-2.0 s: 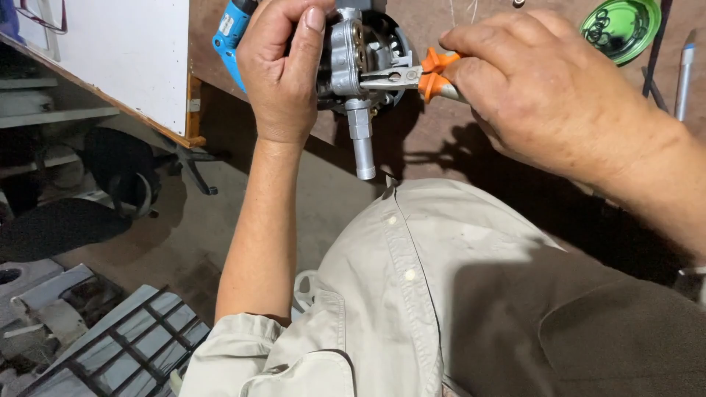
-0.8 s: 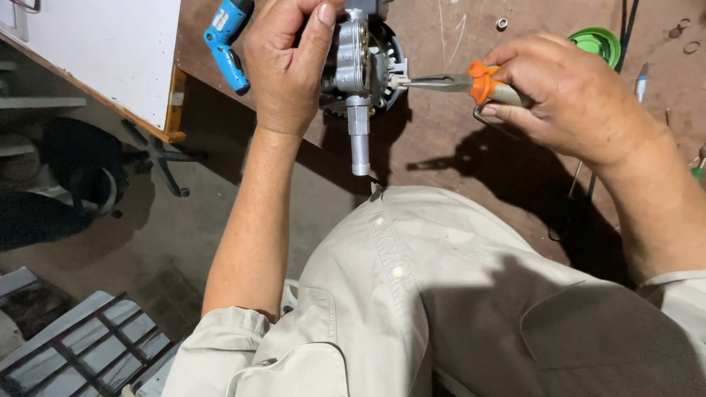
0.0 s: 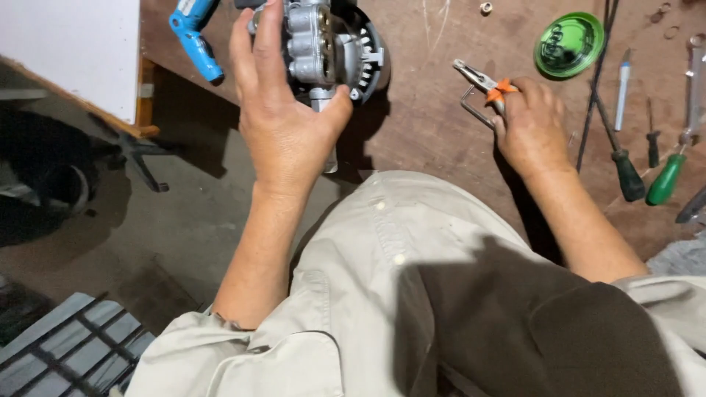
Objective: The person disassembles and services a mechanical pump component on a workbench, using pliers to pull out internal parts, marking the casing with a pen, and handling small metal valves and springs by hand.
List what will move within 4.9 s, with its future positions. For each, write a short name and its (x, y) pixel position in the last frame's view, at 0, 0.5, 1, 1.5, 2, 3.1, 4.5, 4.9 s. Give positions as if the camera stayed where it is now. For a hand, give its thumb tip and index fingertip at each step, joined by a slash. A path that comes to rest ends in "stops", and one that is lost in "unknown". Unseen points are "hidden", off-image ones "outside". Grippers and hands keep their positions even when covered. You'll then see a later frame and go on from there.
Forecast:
metal pump with black motor housing: (325, 53) (260, 52) (234, 43) (296, 53) (296, 40) (307, 34) (298, 33) (299, 39)
left hand: (340, 94)/(274, 8) (232, 82)/outside (165, 68)/(129, 4) (232, 66)/(221, 11) (212, 41)/outside (228, 27)/outside (218, 28)/outside (225, 37)/outside
right hand: (495, 122)/(507, 93) (490, 117)/(497, 102) (306, 84)/(318, 28) (345, 107)/(367, 53) (350, 105)/(375, 51) (375, 88)/(393, 34) (352, 86)/(378, 35) (349, 89)/(377, 39)

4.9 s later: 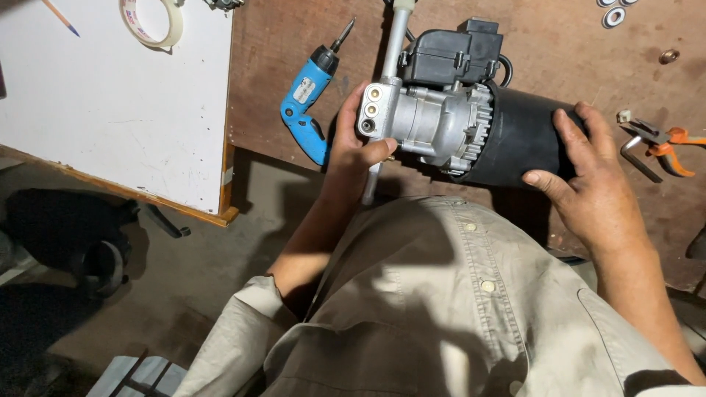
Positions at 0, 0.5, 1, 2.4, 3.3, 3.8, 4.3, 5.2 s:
metal pump with black motor housing: (469, 130) (443, 146) (472, 111) (491, 127) (414, 116) (411, 126) (459, 136) (507, 143)
left hand: (389, 145)/(373, 86) (386, 155)/(358, 90) (351, 192)/(351, 145) (348, 175)/(351, 167) (349, 136)/(362, 124) (350, 137)/(360, 120) (371, 163)/(379, 145) (376, 153)/(396, 167)
right hand: (530, 176)/(559, 117) (532, 178)/(571, 118) (530, 181)/(580, 121) (549, 186)/(583, 117) (561, 190)/(600, 122) (559, 186)/(599, 120) (554, 182)/(592, 114) (563, 184)/(590, 122)

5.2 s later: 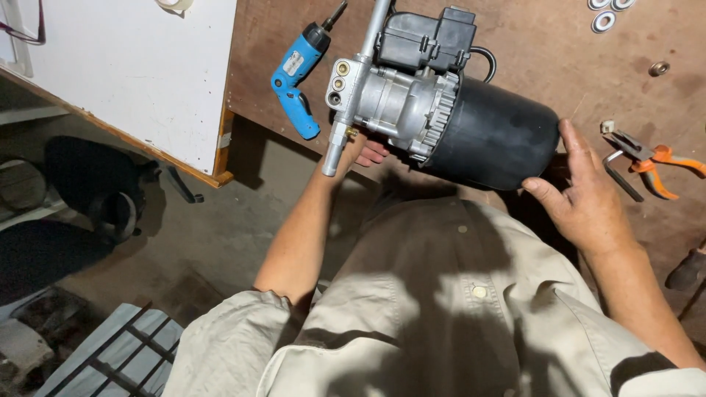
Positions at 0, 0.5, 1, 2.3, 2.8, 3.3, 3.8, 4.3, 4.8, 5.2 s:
metal pump with black motor housing: (439, 116) (438, 87) (384, 85) stops
small black-handled pick: hidden hidden outside hidden (412, 103) (379, 105) (373, 86) (379, 89) (376, 90) (372, 87)
left hand: (363, 134)/(382, 151) (335, 136)/(348, 148) (350, 131)/(356, 142) (390, 114)/(405, 137) (381, 119)/(378, 115) (389, 118)/(391, 115) (390, 122)/(396, 120) (390, 123)/(399, 125) (387, 121)/(399, 127) (386, 120)/(398, 131)
right hand: (529, 183)/(566, 124) (540, 184)/(574, 119) (537, 183)/(564, 131) outside (413, 105)/(425, 99) (377, 105)/(379, 101) (369, 90)/(380, 82) (374, 94)/(389, 88) (372, 89)/(385, 86) (367, 91)/(379, 84)

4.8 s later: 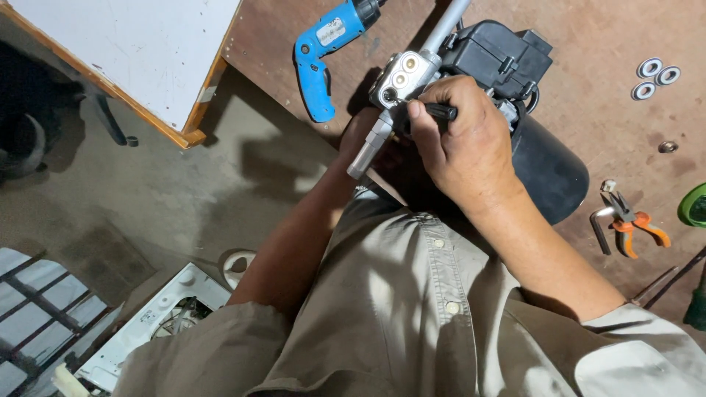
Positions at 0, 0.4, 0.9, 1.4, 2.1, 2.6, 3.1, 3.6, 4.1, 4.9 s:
small black-handled pick: (428, 108) (426, 104) (400, 66) (416, 34) (439, 65) (435, 32) (450, 19) (437, 67) (447, 74) (456, 64)
left hand: (389, 123)/(399, 132) (391, 122)/(399, 137) (394, 122)/(403, 151) (394, 118)/(407, 148) (397, 119)/(402, 154) (397, 122)/(405, 148) (389, 122)/(399, 152) (390, 122)/(392, 124) (393, 112)/(400, 130) (400, 121)/(406, 136)
right hand: (417, 102)/(430, 102) (411, 102)/(426, 99) (389, 75)/(412, 60) (397, 47)/(423, 44) (423, 70)/(441, 66) (420, 40)/(443, 52) (429, 32)/(443, 55) (419, 69)/(428, 78) (427, 73)/(440, 86) (433, 63)/(436, 78)

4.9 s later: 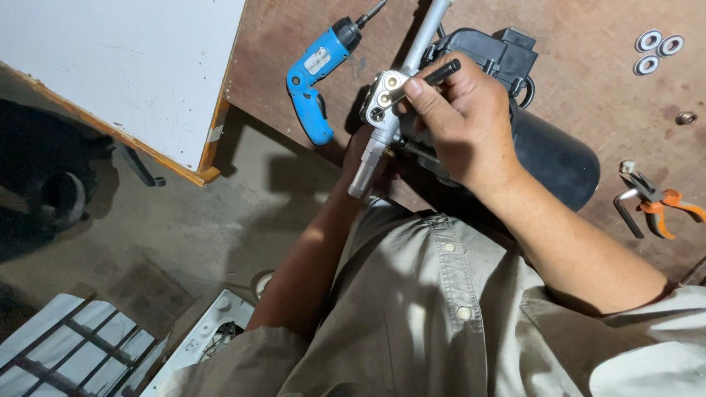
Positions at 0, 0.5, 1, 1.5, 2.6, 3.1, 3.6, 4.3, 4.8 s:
small black-handled pick: (425, 82) (401, 107) (425, 81) (413, 99) (413, 140) (405, 133) (409, 132) (410, 119) (414, 99)
left hand: (396, 133)/(404, 146) (399, 140)/(406, 151) (402, 146)/(406, 157) (404, 154)/(406, 164) (350, 138)/(361, 136) stops
right hand: (407, 81)/(413, 95) (389, 109)/(400, 108) (406, 88)/(415, 96) (397, 99)/(406, 103) (402, 137)/(420, 136) (395, 133)/(414, 136) (395, 129)/(412, 133) (394, 122)/(408, 114) (397, 104)/(407, 99)

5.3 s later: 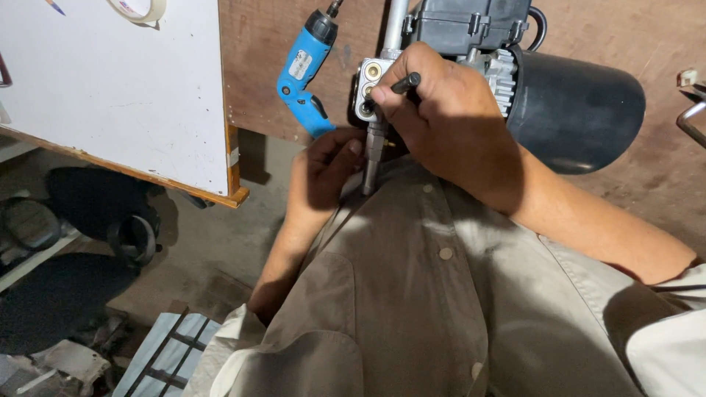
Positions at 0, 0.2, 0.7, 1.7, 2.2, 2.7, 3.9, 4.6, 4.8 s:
small black-handled pick: (395, 88) (404, 85) (387, 84) (421, 62) (394, 130) (400, 129) (411, 60) (415, 71) (417, 62)
left hand: (356, 144)/(369, 140) (356, 144)/(369, 141) (356, 145)/(370, 136) (355, 143)/(364, 135) (345, 142)/(354, 134) (340, 145)/(351, 137) (345, 143)/(354, 134) (354, 129)/(358, 110) (354, 128)/(358, 107)
right hand: (382, 91)/(396, 91) (390, 88)/(402, 90) (374, 89)/(388, 78) (399, 68)/(412, 73) (387, 139)/(384, 129) (383, 130)/(383, 118) (393, 69)/(399, 75) (394, 74)/(401, 82) (394, 66)/(402, 74)

